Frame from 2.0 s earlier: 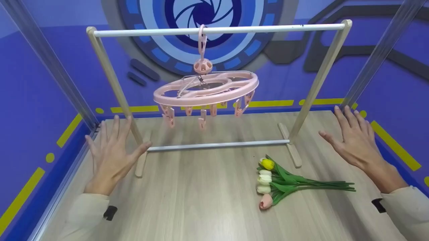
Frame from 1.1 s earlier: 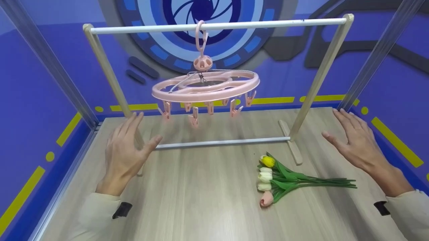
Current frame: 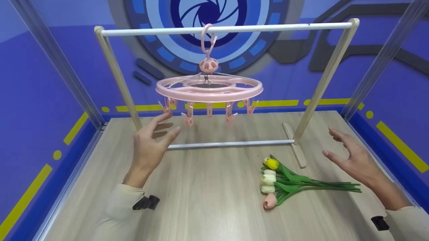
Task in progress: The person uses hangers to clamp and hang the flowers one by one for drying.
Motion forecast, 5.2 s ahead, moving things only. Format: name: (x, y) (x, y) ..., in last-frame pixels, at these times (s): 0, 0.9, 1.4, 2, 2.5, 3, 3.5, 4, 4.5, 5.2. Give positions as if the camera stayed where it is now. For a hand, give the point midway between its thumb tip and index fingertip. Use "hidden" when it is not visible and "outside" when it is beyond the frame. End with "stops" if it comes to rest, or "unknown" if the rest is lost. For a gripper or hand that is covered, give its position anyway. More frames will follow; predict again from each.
yellow tulip: (300, 177) (300, 177) (300, 177) (300, 178) (305, 169) (310, 159) (306, 152) (295, 149) (282, 145) (262, 144)
left hand: (178, 124) (190, 119) (185, 117) (187, 118) (187, 121) (190, 122) (197, 125) (204, 128) (209, 129) (217, 129)
right hand: (327, 143) (318, 160) (315, 180) (317, 187) (321, 176) (324, 166) (320, 159) (311, 154) (298, 149) (279, 145)

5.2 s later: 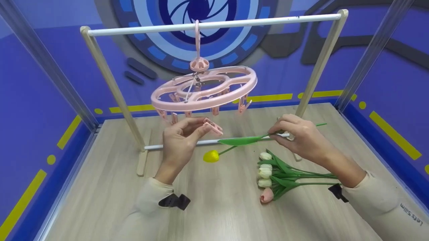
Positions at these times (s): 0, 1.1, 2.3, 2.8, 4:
yellow tulip: (256, 139) (235, 138) (231, 138) stops
left hand: (211, 126) (224, 127) (226, 127) (227, 127) (203, 127)
right hand: (273, 140) (250, 139) (238, 140) (239, 140) (248, 135)

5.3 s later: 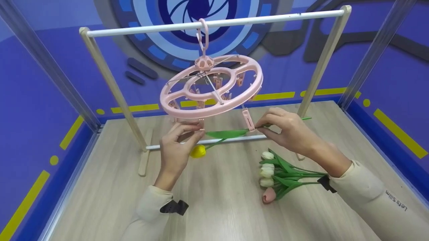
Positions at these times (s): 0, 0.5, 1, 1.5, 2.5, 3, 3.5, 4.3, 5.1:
yellow tulip: (243, 132) (244, 131) (246, 125) (244, 122) (240, 119) stops
right hand: (260, 132) (261, 131) (270, 127) (271, 124) (294, 135) (301, 142) (304, 151) (306, 168) (310, 169)

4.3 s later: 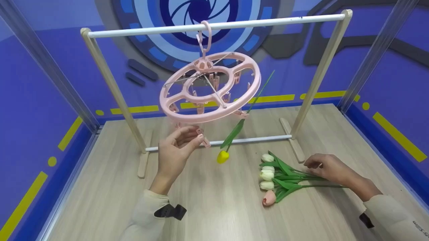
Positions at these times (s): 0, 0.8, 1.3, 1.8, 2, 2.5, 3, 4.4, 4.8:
white tulip: (296, 172) (298, 167) (297, 155) (292, 154) (285, 155) (270, 158) (253, 157) (224, 147) (224, 147)
left hand: (203, 136) (203, 137) (204, 136) (207, 137) (208, 137) (212, 137) (213, 137) (219, 136) (220, 136)
right hand: (307, 170) (310, 172) (310, 160) (303, 157) (298, 158) (284, 160) (268, 157) (238, 149) (238, 148)

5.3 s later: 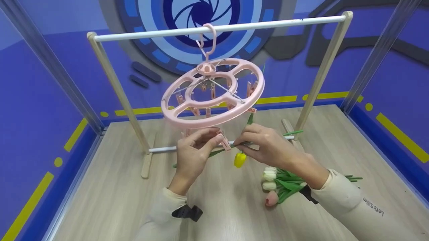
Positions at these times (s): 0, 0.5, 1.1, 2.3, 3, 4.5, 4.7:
white tulip: (227, 149) (227, 149) (227, 148) (236, 144) (237, 142) (242, 133) (242, 133)
left hand: (223, 137) (224, 137) (224, 137) (196, 136) (198, 139) stops
right hand: (238, 151) (237, 151) (237, 151) (250, 146) (252, 144) (282, 152) (290, 152)

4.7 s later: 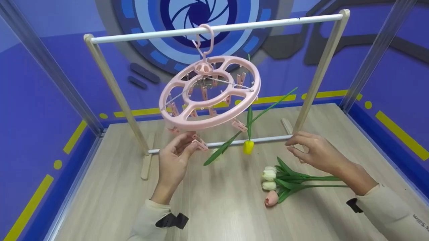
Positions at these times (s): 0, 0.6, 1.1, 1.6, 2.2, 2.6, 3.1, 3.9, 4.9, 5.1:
pale pink and white tulip: (299, 175) (299, 175) (299, 175) (300, 175) (300, 174) (305, 165) (305, 155) (289, 160) (266, 161) (262, 160)
left hand: (199, 141) (199, 142) (200, 142) (200, 142) (199, 142) (199, 142) (201, 142) (205, 142) (219, 142) (220, 141)
right hand: (289, 151) (304, 160) (310, 173) (315, 181) (316, 181) (317, 170) (315, 159) (302, 164) (278, 161) (273, 160)

